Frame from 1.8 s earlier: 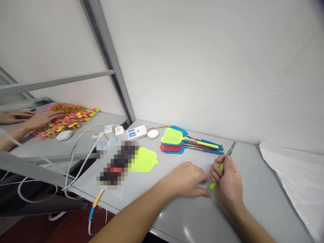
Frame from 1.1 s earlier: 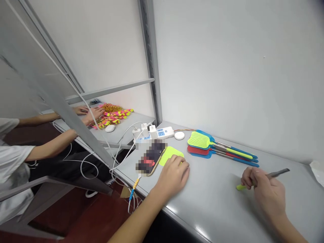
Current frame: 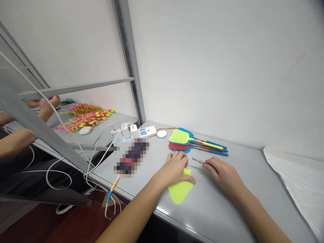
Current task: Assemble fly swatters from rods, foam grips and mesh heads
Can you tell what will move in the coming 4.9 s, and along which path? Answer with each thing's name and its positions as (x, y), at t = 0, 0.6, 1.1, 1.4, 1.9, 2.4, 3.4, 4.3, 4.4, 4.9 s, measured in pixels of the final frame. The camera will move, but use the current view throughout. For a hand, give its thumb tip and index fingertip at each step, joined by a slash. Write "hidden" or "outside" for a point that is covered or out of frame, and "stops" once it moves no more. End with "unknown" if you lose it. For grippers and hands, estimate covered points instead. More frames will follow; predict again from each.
neon green mesh swatter head: (180, 187) (198, 178) (196, 182) (195, 183) (195, 183) (192, 182) (202, 149) (193, 151) (192, 150) (188, 145)
telescopic metal rod with green grip: (212, 167) (235, 160) (230, 162) (230, 162) (230, 162) (230, 163) (249, 157) (240, 160) (241, 159) (231, 159)
left hand: (198, 181)/(187, 169) (215, 168)/(204, 167) (212, 170)/(202, 171) (213, 171)/(202, 169) (213, 173)/(201, 170) (217, 178)/(199, 169) (209, 145)/(210, 143) (201, 146)/(201, 146) (201, 146)/(201, 146) (195, 140)/(197, 139)
right hand: (206, 165)/(206, 168) (227, 152)/(228, 165) (223, 156)/(226, 167) (223, 156)/(225, 167) (222, 156)/(225, 166) (219, 156)/(221, 166) (231, 148)/(236, 158) (219, 153)/(221, 157) (219, 153)/(221, 157) (216, 154)/(216, 154)

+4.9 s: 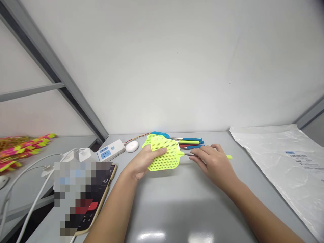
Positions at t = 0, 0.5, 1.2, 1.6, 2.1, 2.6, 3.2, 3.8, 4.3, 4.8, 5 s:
neon green mesh swatter head: (164, 154) (158, 141) (102, 138) (133, 150) (72, 136) (48, 138) (18, 121) (58, 122) (74, 104) (64, 106) (82, 84)
telescopic metal rod with green grip: (208, 156) (203, 162) (180, 162) (200, 164) (176, 158) (174, 157) (173, 158) (183, 161) (160, 152) (160, 156) (173, 158)
left hand: (168, 149)/(170, 145) (168, 146)/(181, 143) (124, 139)/(137, 146) (177, 154)/(191, 157) (124, 142)/(139, 147) (163, 152)/(180, 156) (129, 143)/(147, 151) (137, 142)/(150, 148) (145, 142)/(157, 151) (140, 142)/(151, 151) (170, 149)/(179, 161)
right hand: (194, 155)/(193, 155) (195, 159)/(192, 158) (190, 165)/(192, 170) (193, 164)/(197, 168) (191, 163)/(200, 169) (193, 163)/(198, 167) (223, 174)/(230, 180) (257, 188)/(260, 190) (257, 195)/(259, 199) (245, 200)/(247, 203) (226, 205)/(229, 208)

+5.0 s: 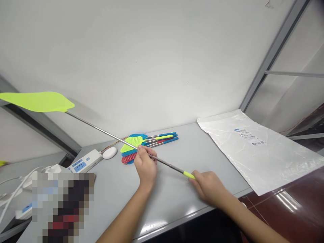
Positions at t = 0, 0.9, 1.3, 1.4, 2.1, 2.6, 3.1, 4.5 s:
neon green mesh swatter head: (38, 102) (75, 139) (86, 150) (88, 148) (140, 146) (142, 152) (150, 153) (131, 145)
telescopic metal rod with green grip: (147, 153) (157, 165) (163, 167) (165, 166) (176, 167) (181, 167) (183, 169) (155, 139)
left hand: (140, 146)/(151, 154) (110, 145)/(123, 150) (95, 149)/(110, 147) (95, 148)/(110, 145) (154, 151)/(166, 148) (128, 154)/(135, 141) (144, 143)/(144, 141) (127, 146)/(130, 143)
right hand: (192, 179)/(196, 181) (192, 179)/(197, 184) (199, 177)/(203, 181) (200, 176)/(202, 181) (181, 173)/(184, 180) (188, 171)/(190, 179) (185, 174)/(187, 174) (156, 137)/(157, 139)

